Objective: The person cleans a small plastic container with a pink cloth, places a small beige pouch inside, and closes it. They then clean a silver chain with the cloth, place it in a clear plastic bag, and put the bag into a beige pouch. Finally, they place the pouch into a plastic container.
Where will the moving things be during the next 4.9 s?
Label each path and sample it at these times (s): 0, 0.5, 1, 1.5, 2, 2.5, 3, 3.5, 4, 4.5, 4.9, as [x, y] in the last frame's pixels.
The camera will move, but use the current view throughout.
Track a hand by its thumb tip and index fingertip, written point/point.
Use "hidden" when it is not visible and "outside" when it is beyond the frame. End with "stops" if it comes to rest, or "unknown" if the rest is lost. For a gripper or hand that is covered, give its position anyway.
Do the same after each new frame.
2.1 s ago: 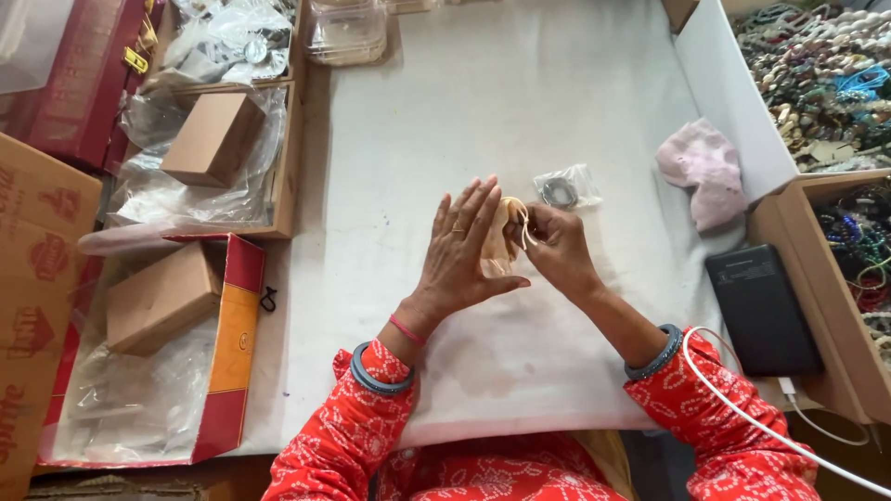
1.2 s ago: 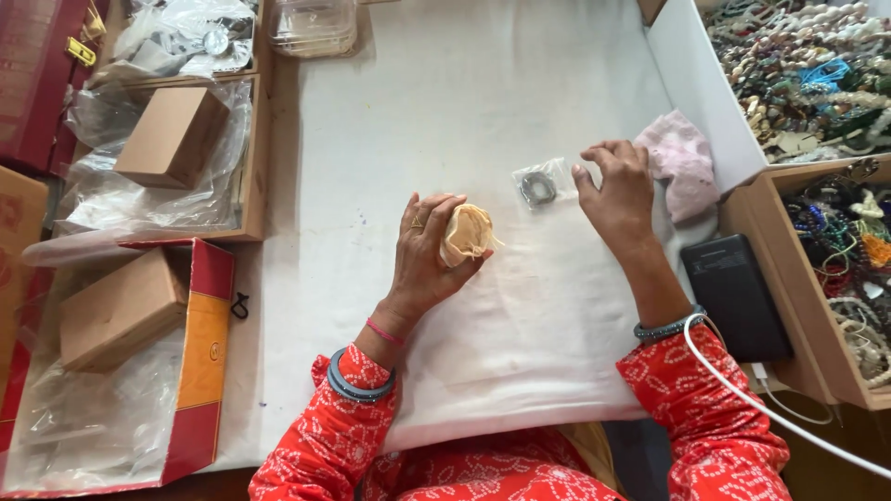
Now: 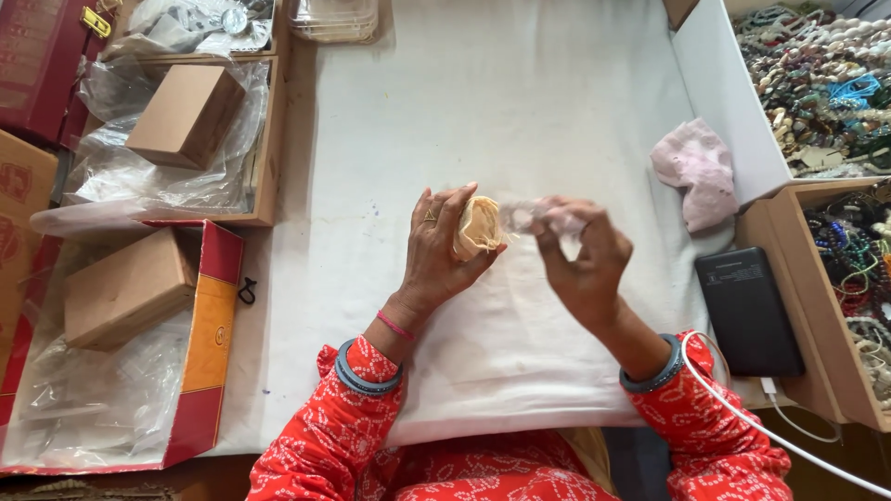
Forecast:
beige drawstring pouch: [479, 227] [482, 230] [480, 233] [480, 239] [467, 229] [470, 218] [459, 216] [455, 216] [455, 210] [444, 202] [454, 201]
small clear plastic bag with silver chain: [537, 217] [513, 239] [508, 233] [503, 243] [507, 237] [503, 246] [507, 236] [510, 234] [506, 236] [495, 230] [501, 224]
left hand: [504, 245]/[472, 183] [501, 251]/[478, 186] [506, 250]/[479, 186] [502, 253]/[483, 183] [482, 236]/[461, 217] [475, 228]/[467, 231] [480, 229]/[474, 228] [483, 229]/[476, 229] [480, 228]/[473, 229] stops
right hand: [537, 218]/[558, 209] [521, 235]/[520, 226] [507, 232]/[521, 222] [502, 240]/[506, 231] [503, 235]/[510, 228] [498, 245]/[501, 235] [499, 235]/[503, 228] [489, 238]/[494, 228] [489, 239]/[486, 227] [488, 238]/[488, 219] [491, 235]/[497, 232]

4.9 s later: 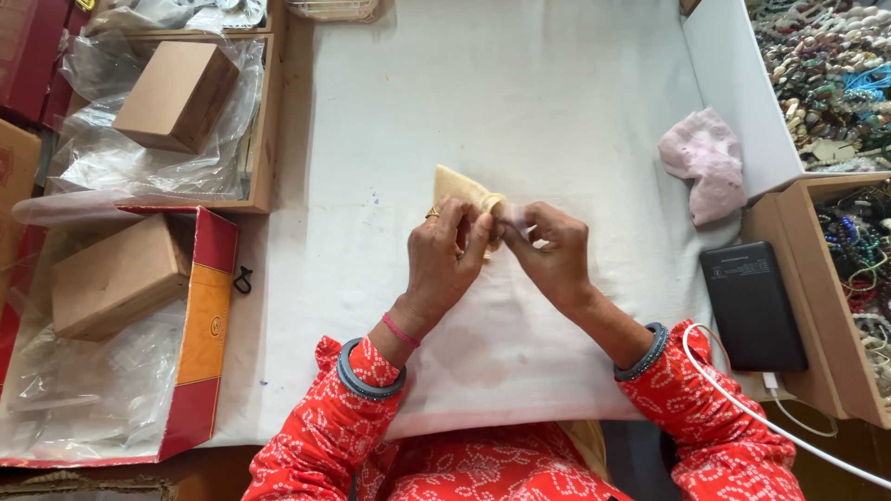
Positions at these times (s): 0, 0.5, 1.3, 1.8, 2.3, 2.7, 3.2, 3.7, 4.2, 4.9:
beige drawstring pouch: [459, 191] [478, 190] [472, 201] [473, 203] [477, 214] [460, 205] [477, 215] [500, 221] [509, 234] [495, 234]
left hand: [489, 216]/[474, 224] [494, 229]/[479, 238] [498, 232]/[485, 242] [503, 237]/[493, 245] [485, 222]/[469, 225] [489, 230]/[483, 235] [506, 244]/[496, 249] [514, 255]/[504, 254] [479, 211]/[494, 210] [487, 221]/[486, 208]
right hand: [496, 226]/[502, 224] [505, 226]/[515, 208] [506, 223]/[506, 214] [505, 221]/[501, 212] [497, 236]/[498, 226] [495, 242]/[489, 231] [511, 229]/[528, 222] [501, 239]/[521, 230] [515, 232]/[524, 222] [507, 226]/[516, 221]

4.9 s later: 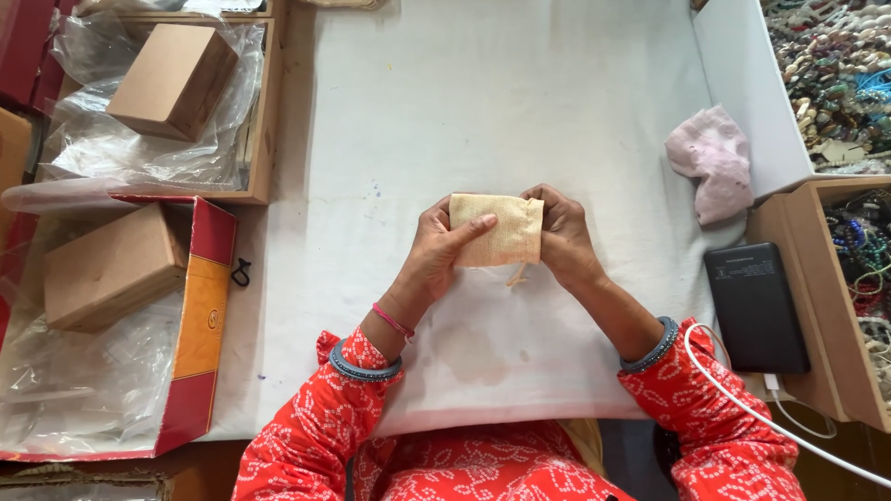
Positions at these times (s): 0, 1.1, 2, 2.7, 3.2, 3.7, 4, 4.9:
beige drawstring pouch: [497, 230] [498, 199] [512, 192] [532, 193] [537, 193] [592, 146] [621, 145] [562, 176]
small clear plastic container: hidden hidden hidden hidden hidden outside [364, 289] [427, 241]
left hand: [490, 217]/[488, 203] [454, 193]/[438, 174] outside outside outside [117, 467]/[102, 452] [322, 274]/[307, 242] [487, 238]/[484, 210]
right hand: [510, 222]/[519, 217] [526, 199]/[528, 183] [527, 193]/[535, 161] [548, 187]/[554, 158] [554, 182]/[560, 155] [614, 148]/[632, 118] [642, 150]/[663, 120] [593, 186]/[600, 142]

